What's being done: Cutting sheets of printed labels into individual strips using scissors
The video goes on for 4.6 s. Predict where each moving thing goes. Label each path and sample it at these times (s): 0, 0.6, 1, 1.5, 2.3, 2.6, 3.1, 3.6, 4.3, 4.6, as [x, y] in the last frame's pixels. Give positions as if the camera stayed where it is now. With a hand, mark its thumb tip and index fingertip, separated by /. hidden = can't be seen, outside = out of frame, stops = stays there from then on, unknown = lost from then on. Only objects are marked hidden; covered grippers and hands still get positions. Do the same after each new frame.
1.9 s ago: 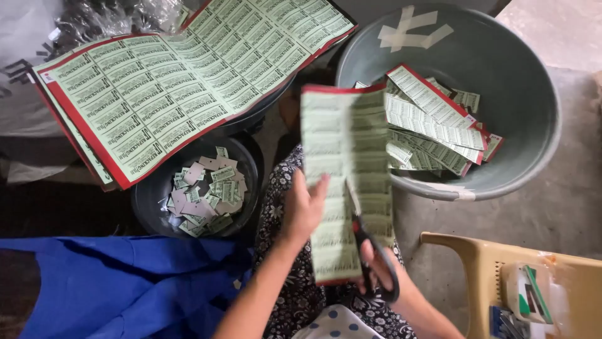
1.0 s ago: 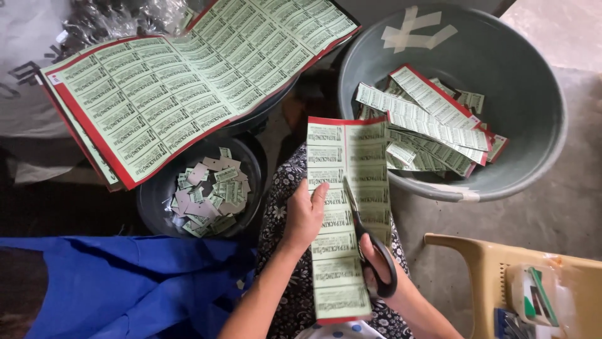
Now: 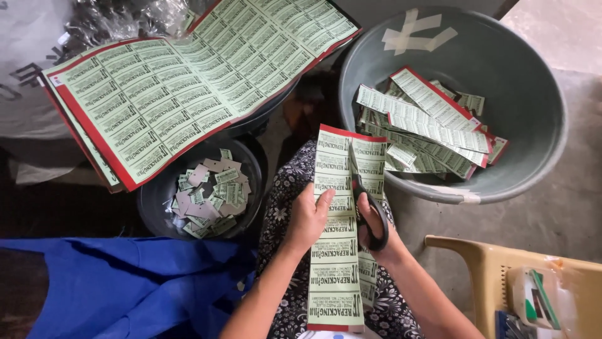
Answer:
black scissors with red pivot: [359, 191] [402, 184] [420, 178] [466, 174] [431, 190] [425, 170] [493, 225] [517, 271] [402, 298] [392, 291]
narrow green label sheet with red ends: [344, 226] [347, 220] [342, 219] [396, 119] [406, 115] stops
large green label sheet with red border: [184, 83] [184, 83] [184, 83] [189, 80] [197, 63] [195, 69] [320, 184] [310, 191] [309, 184] [306, 183]
left hand: [331, 185]/[331, 196] [343, 194]/[337, 202] [368, 204]/[357, 185] [145, 141]/[111, 152] [111, 95]/[100, 84] [140, 134]/[79, 78] [207, 222]/[206, 211] [364, 301]/[365, 276] [352, 236]/[357, 253] [351, 238]/[356, 257]
right hand: [361, 189]/[355, 223] [398, 182]/[377, 194] [379, 202]/[392, 194] [437, 172]/[437, 176] [407, 195]/[408, 199] [413, 170]/[401, 181] [460, 220]/[463, 218] [485, 254]/[484, 263] [410, 303]/[391, 332] [400, 293]/[385, 322]

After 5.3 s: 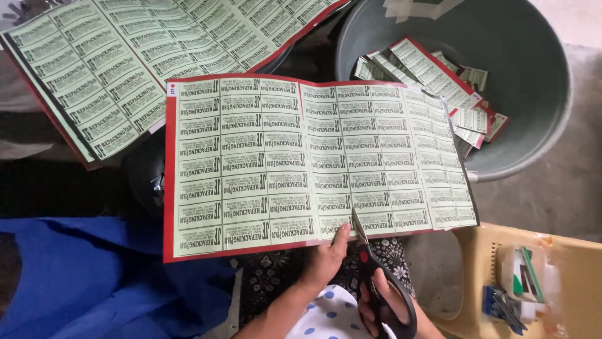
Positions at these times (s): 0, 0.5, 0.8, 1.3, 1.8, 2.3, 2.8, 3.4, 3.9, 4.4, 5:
black scissors with red pivot: [371, 266] [369, 249] [369, 241] [372, 229] [373, 214] [372, 197] [370, 175] [366, 151] [385, 146] [387, 150] [390, 150]
large green label sheet with red border: [301, 162] [297, 171] [296, 175] [296, 188] [294, 196] [294, 197] [291, 199] [287, 199] [283, 208] [184, 12] [106, 17]
left hand: [349, 231]/[354, 251] [349, 236]/[353, 263] [355, 244]/[357, 237] [358, 254]/[365, 268] [362, 262]/[371, 251] [365, 268]/[363, 241] [367, 270]/[366, 255] [370, 273]/[357, 240] [373, 329]/[363, 291] [220, 70]/[273, 18] [242, 71]/[255, 82]
right hand: [377, 272]/[362, 300] [374, 251]/[359, 280] [376, 243]/[358, 273] [373, 234]/[373, 275] [378, 239]/[366, 218] [373, 204]/[358, 201] [371, 181]/[362, 192] [366, 151]/[346, 161] [359, 133]/[354, 160] [390, 146]/[377, 164] [389, 149]/[375, 169]

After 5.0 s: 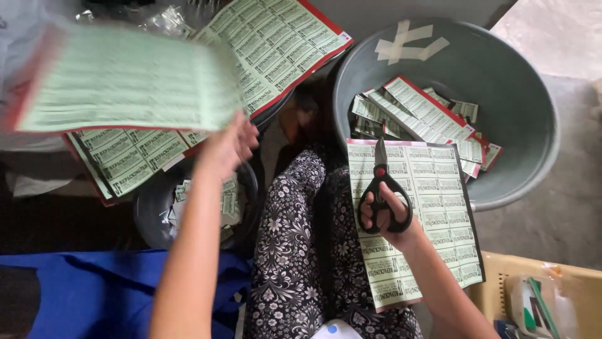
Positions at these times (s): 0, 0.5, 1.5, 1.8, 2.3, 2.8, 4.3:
black scissors with red pivot: [382, 184] [393, 192] [352, 277] [349, 276] [354, 272] [356, 259] [352, 242]
large green label sheet with red border: [132, 80] [176, 104] stops
green label sheet with black edge: [416, 221] [403, 207] [359, 148] [357, 164] [371, 187] [369, 192] [372, 245]
left hand: [245, 118]/[256, 127] [339, 243]/[341, 230] [309, 196]/[308, 193] [311, 204]/[310, 201] [318, 223]/[318, 220] [319, 230]/[319, 227] [320, 217]/[317, 228]
right hand: [381, 183]/[369, 202] [398, 193]/[376, 214] [361, 281]/[343, 307] [359, 281]/[340, 307] [362, 271]/[340, 277] [363, 259]/[347, 287] [354, 246]/[334, 236]

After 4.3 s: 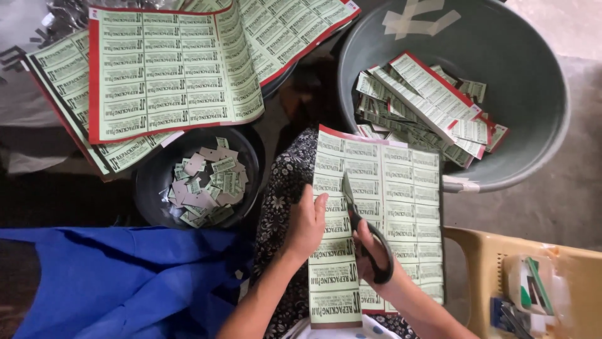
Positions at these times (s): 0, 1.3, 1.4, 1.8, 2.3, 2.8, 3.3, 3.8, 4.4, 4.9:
black scissors with red pivot: [357, 221] [348, 181] [362, 178] [472, 136] [417, 239] [371, 258] [367, 254] [370, 248] [368, 241] [369, 228]
green label sheet with black edge: [378, 224] [410, 221] [410, 221] [385, 227] [362, 134] [376, 95] [374, 107] [380, 144] [379, 168] [379, 184]
single green label strip: hidden [326, 230] [338, 219] [432, 117] [454, 115] stops
left hand: [325, 197]/[321, 208] [313, 187]/[323, 193] [315, 190]/[332, 194] [357, 245]/[349, 232] [316, 158]/[316, 165] [321, 134]/[313, 148] [324, 146]/[323, 148] [334, 173]/[326, 184] [337, 192]/[333, 199] [340, 203]/[336, 210]
right hand: [359, 225]/[338, 216] [324, 185]/[327, 189] [326, 186]/[335, 189] [451, 122]/[449, 130] [435, 248]/[392, 268] [383, 273]/[353, 281] [377, 268]/[357, 285] [373, 255]/[357, 277] [371, 246]/[355, 256] [372, 232]/[352, 225]

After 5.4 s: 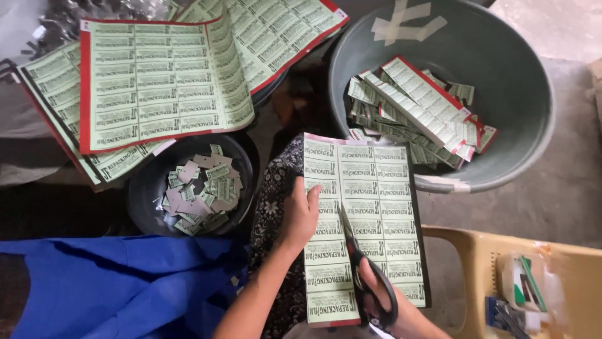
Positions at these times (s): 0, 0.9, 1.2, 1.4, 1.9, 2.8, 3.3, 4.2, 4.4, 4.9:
black scissors with red pivot: [357, 258] [350, 222] [344, 205] [343, 193] [335, 175] [461, 163] [371, 249] [357, 244] [356, 242] [358, 228]
green label sheet with black edge: [363, 228] [360, 233] [357, 233] [359, 232] [374, 220] [352, 183] [305, 91] [321, 118] [327, 123] [339, 147]
green label strip with white back: hidden hidden hidden hidden [307, 236] [448, 129] [424, 127] stops
left hand: [317, 188]/[310, 197] [317, 194]/[314, 202] [313, 190]/[306, 181] [314, 192]/[306, 183] [306, 189]/[299, 181] [320, 203]/[316, 206] [277, 126]/[276, 140] [297, 156]/[294, 172] [300, 161]/[302, 171] [311, 179]/[308, 192]
right hand: [359, 262]/[333, 273] [351, 224]/[337, 222] [343, 203]/[327, 221] [341, 195]/[332, 219] [328, 168]/[320, 195] [457, 151]/[436, 172] [386, 268]/[357, 274] [366, 255]/[353, 275] [364, 252]/[349, 271] [362, 230]/[347, 256]

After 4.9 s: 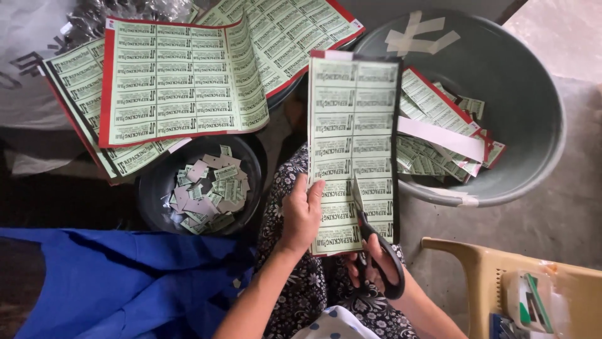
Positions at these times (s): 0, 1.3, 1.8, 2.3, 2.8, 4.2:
black scissors with red pivot: [366, 234] [368, 244] [364, 236] [365, 209] [367, 192] [419, 186]
green label sheet with black edge: [354, 153] [349, 231] [348, 238] [348, 240] [348, 240] [437, 117]
left hand: [322, 182]/[319, 196] [324, 188]/[317, 198] [326, 194]/[319, 206] [332, 199]/[330, 202] [333, 197]/[329, 194] [184, 135]/[152, 125]
right hand: [371, 236]/[354, 261] [373, 253]/[372, 278] [361, 243]/[366, 266] [364, 216]/[353, 229] [368, 194]/[360, 220] [395, 192]/[397, 195]

